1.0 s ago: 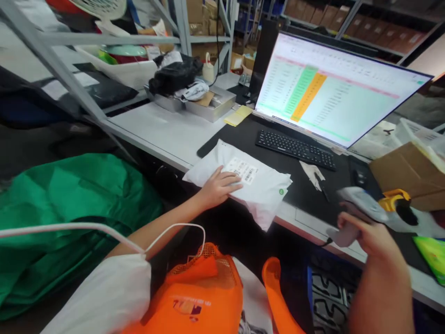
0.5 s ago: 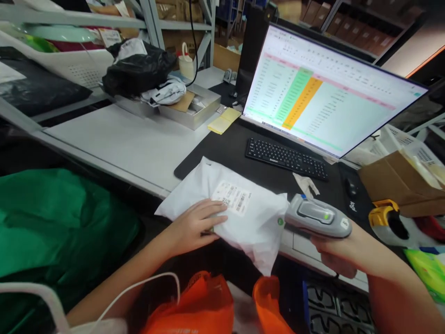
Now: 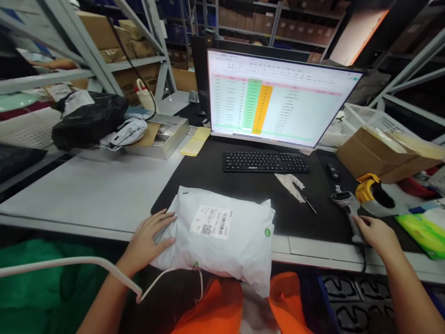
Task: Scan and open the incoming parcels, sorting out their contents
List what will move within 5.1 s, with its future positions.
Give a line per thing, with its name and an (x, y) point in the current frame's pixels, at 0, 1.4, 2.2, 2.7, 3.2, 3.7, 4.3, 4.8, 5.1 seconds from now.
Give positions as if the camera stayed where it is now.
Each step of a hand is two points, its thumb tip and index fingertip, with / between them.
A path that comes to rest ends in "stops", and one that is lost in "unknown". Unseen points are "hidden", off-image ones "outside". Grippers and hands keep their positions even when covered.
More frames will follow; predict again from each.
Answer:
white plastic mailer bag: (219, 234) (219, 237) (213, 229) (213, 206) (210, 205) (208, 205) (209, 213) (214, 221) (224, 220)
grey barcode scanner: (350, 212) (346, 210) (349, 211) (334, 239) (341, 209) (347, 210) stops
slim black utility knife: (305, 198) (305, 198) (305, 198) (305, 198) (305, 198) hidden hidden (305, 196) (320, 195)
left hand: (174, 238)/(175, 219) (168, 229)/(174, 218) (166, 190)/(173, 192) (189, 149)/(197, 146) unknown
right hand: (352, 216)/(356, 220) (282, 174)/(284, 169) (341, 215)/(351, 213) (331, 254)/(319, 242) (335, 209)/(338, 212) (295, 176)/(292, 172) (291, 180)/(292, 176) (309, 202)/(311, 203) (327, 209)/(325, 207)

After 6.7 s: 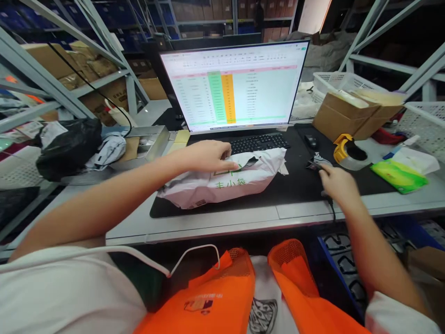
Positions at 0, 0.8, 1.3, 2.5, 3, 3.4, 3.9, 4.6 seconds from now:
white plastic mailer bag: (224, 180) (225, 183) (226, 179) (233, 179) (233, 178) (230, 180) (232, 184) (223, 183)
slim black utility knife: (316, 166) (303, 178) (303, 178) (252, 185) (250, 181) (304, 170) (309, 183) (309, 183)
left hand: (235, 167)/(226, 164) (227, 159)/(220, 161) (236, 175)/(229, 159) (239, 182)/(238, 163) (238, 184)/(236, 160) (241, 180)/(233, 164) (247, 169)/(244, 170) (239, 165)/(240, 167)
right hand: (324, 172)/(323, 167) (248, 186)/(250, 192) (251, 186)/(246, 185) (263, 194)/(253, 183) (262, 192)/(252, 181) (315, 180)/(313, 170) (259, 184)/(251, 176) (246, 188)/(252, 187)

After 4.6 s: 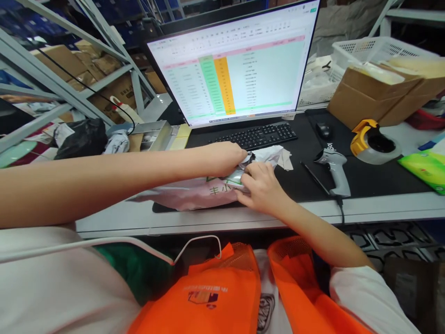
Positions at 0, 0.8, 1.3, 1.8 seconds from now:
white plastic mailer bag: (212, 184) (201, 217) (200, 224) (191, 228)
pale blue product box: hidden (221, 191) (209, 199) (191, 190)
left hand: (231, 163)/(233, 164) (203, 225)/(196, 211) (188, 197)/(180, 199) (178, 209)/(173, 171)
right hand: (236, 189)/(244, 188) (215, 222)/(231, 225) (231, 221)/(247, 230) (231, 193)/(234, 165)

